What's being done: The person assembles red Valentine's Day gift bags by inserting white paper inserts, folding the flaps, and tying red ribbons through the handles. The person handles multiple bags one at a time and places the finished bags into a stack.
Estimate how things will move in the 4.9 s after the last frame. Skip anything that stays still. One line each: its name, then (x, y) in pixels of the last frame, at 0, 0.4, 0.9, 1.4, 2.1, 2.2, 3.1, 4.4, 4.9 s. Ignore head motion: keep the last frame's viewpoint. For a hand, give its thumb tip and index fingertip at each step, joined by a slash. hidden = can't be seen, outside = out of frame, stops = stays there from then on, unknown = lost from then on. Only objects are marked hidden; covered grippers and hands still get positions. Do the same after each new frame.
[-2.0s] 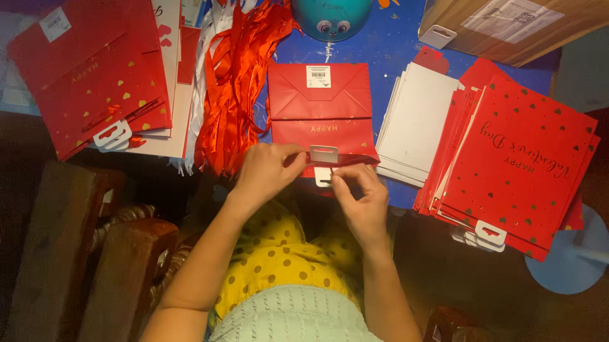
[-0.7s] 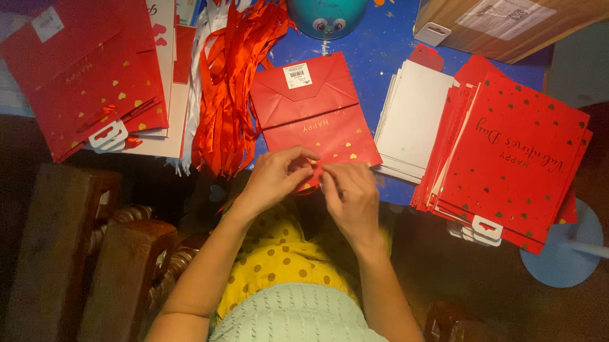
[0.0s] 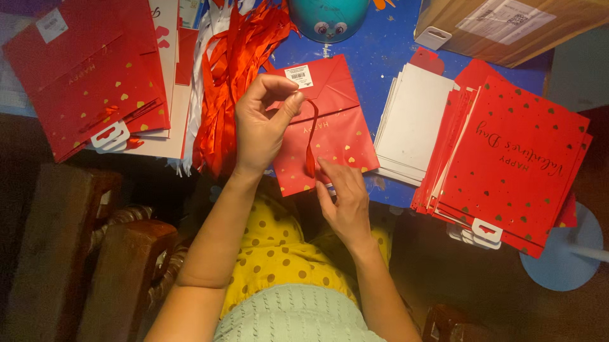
red Valentine's gift bag: (316, 122) (314, 119) (312, 116) (311, 115) (313, 112) (313, 112) (310, 117) (331, 131) (335, 153)
red satin ribbon: (312, 136) (322, 160) hidden hidden hidden (350, 149) (346, 160) (330, 145) (352, 162)
left hand: (301, 94)/(294, 88) (344, 125)/(351, 102) (332, 161)/(340, 148) (337, 161)/(340, 149) (350, 163)/(353, 147) (346, 158)/(351, 140) (332, 140)/(338, 136) (290, 158)/(303, 147) (314, 174)/(323, 163)
right hand: (318, 184)/(320, 160) (318, 191)/(310, 180) (357, 188)/(355, 178) (350, 186)/(352, 174) (351, 168)/(355, 163) (351, 169)/(355, 164) (398, 184)/(402, 182) (329, 204)/(347, 196) (392, 173)/(379, 150)

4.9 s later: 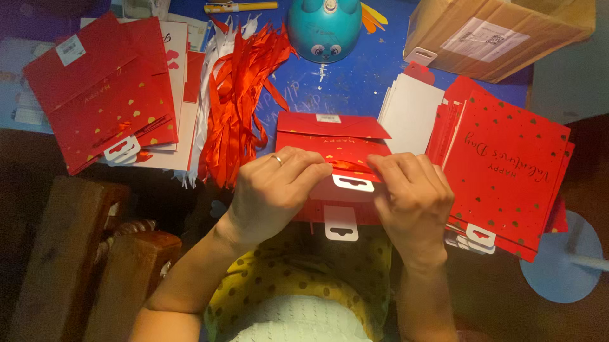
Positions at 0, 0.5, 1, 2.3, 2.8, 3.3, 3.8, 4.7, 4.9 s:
red Valentine's gift bag: (333, 160) (333, 149) (330, 135) stops
red satin ribbon: (348, 166) (378, 178) hidden hidden hidden hidden hidden hidden hidden
red satin ribbon: hidden hidden hidden hidden (350, 184) (381, 216) (365, 204) (351, 199) (351, 199)
left hand: (315, 177)/(323, 166) (297, 167)/(265, 118) (351, 194)/(351, 171) (288, 134)/(282, 115) (334, 201)/(349, 189) (379, 168)/(377, 159) (377, 162)/(368, 152) (368, 157)/(365, 154) (356, 146)/(357, 144)
right hand: (385, 177)/(373, 155) (397, 158)/(402, 159) (385, 153)/(390, 133) (338, 172)/(332, 165) (376, 166)/(364, 160) (443, 170)/(443, 149) (393, 157)/(395, 155) (390, 156)/(387, 155) (380, 158)/(401, 141)

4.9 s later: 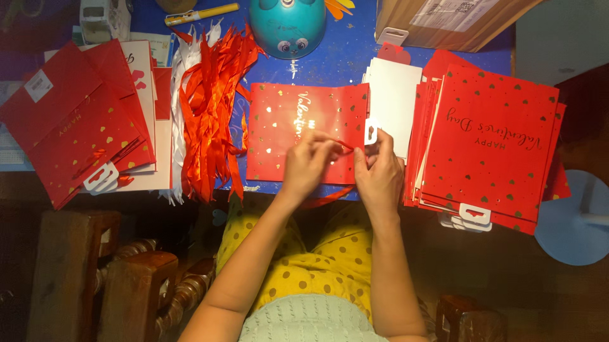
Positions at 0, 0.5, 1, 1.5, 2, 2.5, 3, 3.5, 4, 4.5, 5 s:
red satin ribbon: (333, 196) (323, 132) (323, 130) (336, 139) (332, 152) (332, 152) (337, 151) (336, 129) (353, 132) (360, 138) (342, 142)
left hand: (330, 141)/(331, 140) (278, 113)/(282, 111) (288, 99)/(293, 93) (348, 101)/(353, 93) (349, 110)/(341, 106) (356, 109)/(343, 105) (358, 101)/(344, 100) (328, 93)/(331, 96) (346, 118)/(348, 109) (373, 161)/(361, 123) (348, 148)/(350, 131)
right hand: (356, 150)/(375, 130) (355, 156)/(356, 138) (354, 157)/(356, 150) (361, 162)/(349, 157) (380, 124)/(377, 112) (369, 117)/(364, 107) (353, 122)/(359, 116) (360, 125)/(367, 116) (400, 114)/(397, 114) (414, 122)/(413, 115) (361, 174)/(349, 165)

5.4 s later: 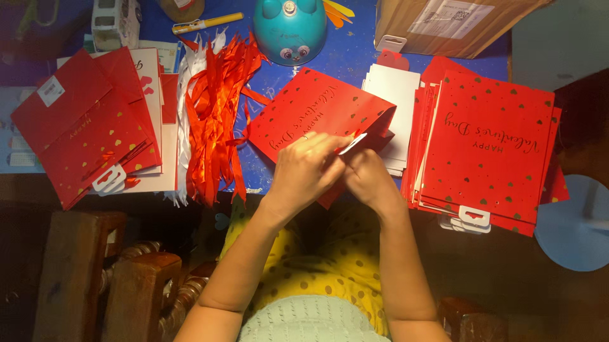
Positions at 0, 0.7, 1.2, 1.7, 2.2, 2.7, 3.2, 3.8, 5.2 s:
red Valentine's gift bag: (319, 128) (315, 130) (323, 154) (227, 116) (96, 134) (104, 135) stops
red satin ribbon: (344, 149) (347, 156) (347, 195) (241, 186) (109, 179) (124, 172) stops
red Valentine's gift bag: (489, 148) (489, 148) (489, 148) (489, 148) (489, 148) (489, 148) (489, 148) (489, 148) (504, 132)
left hand: (340, 157)/(347, 140) (341, 181)/(347, 160) (316, 218)/(329, 204) (173, 238)/(171, 211) (108, 216)/(68, 191) (198, 207)/(178, 172) (348, 198)/(343, 151) (464, 203)/(489, 172) (489, 179)/(492, 170)
right hand: (339, 163)/(346, 170) (371, 177)/(379, 154) (368, 176)/(356, 171) (238, 177)/(236, 142) (135, 182)/(139, 154) (197, 181)/(203, 145) (356, 152)/(380, 119) (493, 175)/(507, 153) (554, 221)/(600, 216)

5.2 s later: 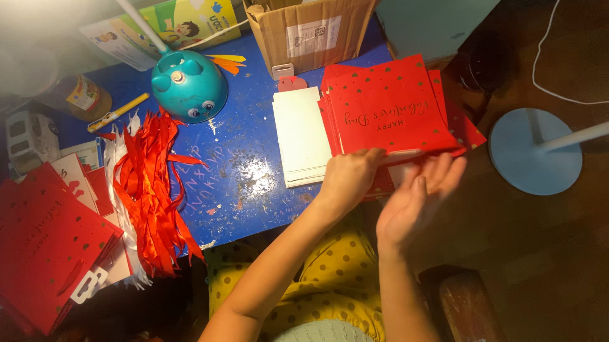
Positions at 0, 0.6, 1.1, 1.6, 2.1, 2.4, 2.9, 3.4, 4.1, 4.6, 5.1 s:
red Valentine's gift bag: (390, 112) (353, 141) (241, 180) (200, 176) (128, 177) (131, 163) (70, 230) (70, 230) (70, 230) (70, 230) (13, 291)
white paper insert: (303, 130) (303, 130) (303, 130) (303, 130) (303, 130) (303, 130) (303, 130) (299, 127) (321, 115) (294, 130) (282, 133)
left hand: (378, 159)/(379, 151) (339, 233)/(335, 221) (238, 226)/(231, 209) (202, 232)/(197, 218) (114, 182)/(105, 161) (84, 138)/(82, 115) (267, 229)/(276, 222) (268, 182)/(264, 153) (277, 199)/(270, 172) (190, 278)/(191, 252) (148, 275)/(142, 254)
right hand: (425, 178)/(463, 158) (355, 159)/(343, 133) (237, 157)/(233, 140) (199, 172)/(198, 155) (239, 183)/(231, 177) (285, 157)/(289, 138) (279, 171)/(281, 143) (284, 172)/(281, 151) (304, 148)/(306, 130) (268, 169)/(270, 153) (244, 180)/(254, 171)

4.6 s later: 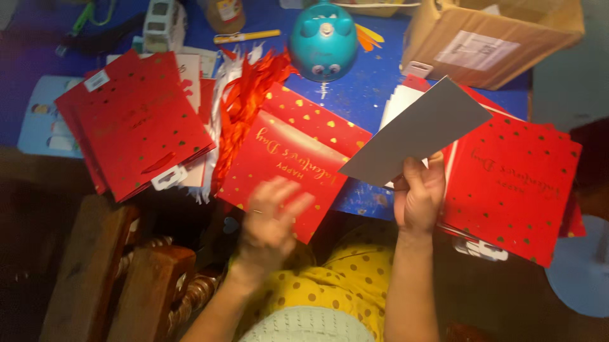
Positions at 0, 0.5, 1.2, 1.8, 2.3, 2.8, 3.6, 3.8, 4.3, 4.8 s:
red Valentine's gift bag: (293, 163) (296, 158) (359, 103) (368, 105) (359, 90) (349, 81) (316, 81) (325, 82) (329, 130) (332, 99)
white paper insert: (417, 131) (406, 131) (364, 103) hidden hidden hidden hidden hidden hidden hidden
left hand: (284, 220)/(304, 199) (252, 198)/(262, 178) (332, 48)/(339, 39) (347, 64)/(352, 55) (377, 122)/(387, 96) (344, 82)/(363, 32) (304, 63)/(312, 39) (301, 78)/(289, 50) (300, 135)/(264, 66) (295, 119)/(284, 95)
right hand: (409, 158)/(416, 144) (404, 159)/(417, 156) (410, 122)/(404, 113) (338, 85)/(338, 70) (320, 82)/(324, 53) (301, 65)/(305, 27) (310, 82)/(303, 65) (355, 125)/(423, 47) (363, 140)/(390, 89) (364, 130)/(374, 112)

